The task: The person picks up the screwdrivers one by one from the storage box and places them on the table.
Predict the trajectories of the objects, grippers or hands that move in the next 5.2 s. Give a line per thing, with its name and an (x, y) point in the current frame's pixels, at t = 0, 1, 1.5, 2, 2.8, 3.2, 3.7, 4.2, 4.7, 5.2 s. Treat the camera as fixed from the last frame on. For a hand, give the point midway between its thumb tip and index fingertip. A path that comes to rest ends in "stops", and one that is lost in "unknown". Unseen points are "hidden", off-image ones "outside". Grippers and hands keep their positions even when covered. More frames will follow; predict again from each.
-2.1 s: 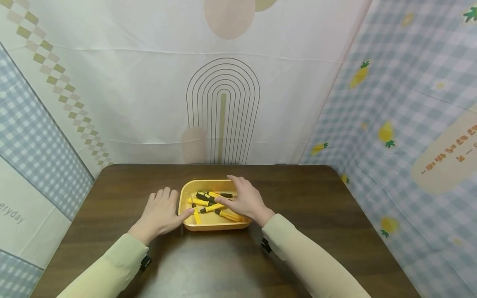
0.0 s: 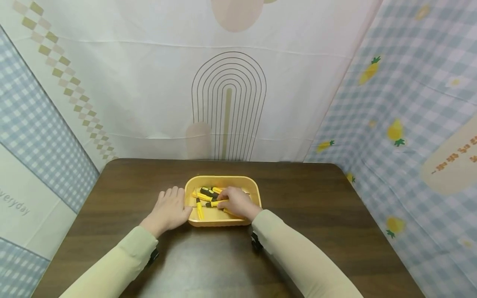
small yellow screwdriver with black neck: (215, 204) (225, 187) (263, 173) (279, 192) (279, 202) (279, 202) (274, 201) stops
right hand: (219, 203) (234, 188) (269, 178) (279, 195) (278, 205) (278, 205) (277, 205) (279, 197) (248, 199) (240, 204)

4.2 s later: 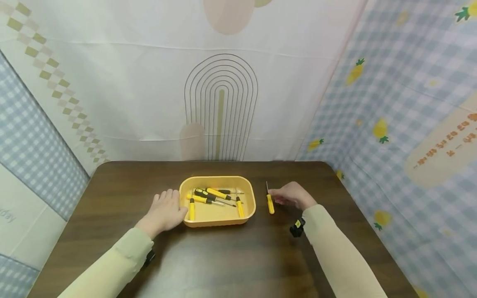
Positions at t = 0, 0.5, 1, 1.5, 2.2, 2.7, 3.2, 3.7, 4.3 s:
small yellow screwdriver with black neck: (240, 206) (240, 206) (240, 206) (235, 210) (233, 203) (241, 190) (259, 187) (271, 190) hidden
right hand: (272, 195) (242, 198) (234, 203) (237, 205) (235, 200) (240, 187) (258, 184) (271, 187) unknown

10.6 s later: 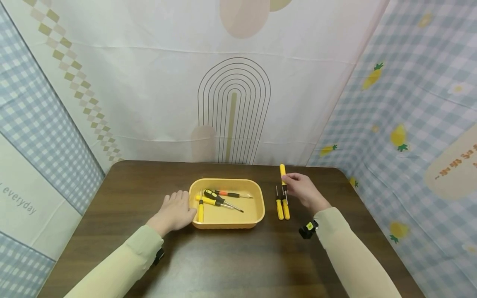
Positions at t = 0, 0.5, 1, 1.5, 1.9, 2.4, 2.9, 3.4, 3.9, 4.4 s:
small yellow screwdriver with black neck: (284, 180) (289, 186) (291, 194) (290, 197) stops
right hand: (284, 176) (289, 182) (292, 190) (291, 194) (291, 196) (291, 196) (292, 192) (277, 177) (253, 180) (235, 187)

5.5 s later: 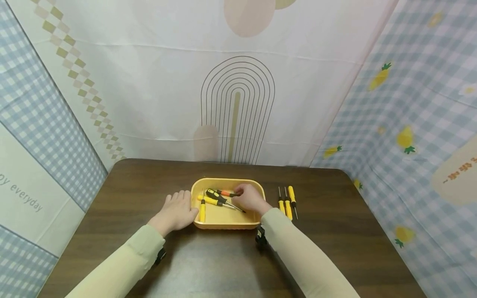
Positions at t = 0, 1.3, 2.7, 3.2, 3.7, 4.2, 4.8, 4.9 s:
thin orange and black screwdriver: (230, 194) (230, 196) (232, 194) (235, 185) (241, 182) (257, 174) (279, 184) (281, 186)
right hand: (235, 195) (235, 197) (237, 197) (237, 188) (243, 183) (258, 177) (281, 185) (282, 187)

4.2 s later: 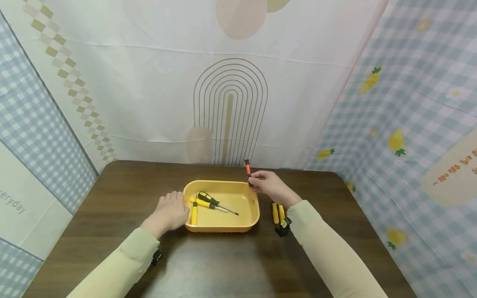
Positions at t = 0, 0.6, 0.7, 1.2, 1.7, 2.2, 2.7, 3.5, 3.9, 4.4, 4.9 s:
thin orange and black screwdriver: (250, 176) (272, 186) (274, 188) (283, 192) (291, 202) stops
right hand: (251, 179) (274, 187) (275, 189) (285, 193) (293, 201) (293, 204) (293, 205) (293, 198) (287, 188) (258, 181) (228, 188)

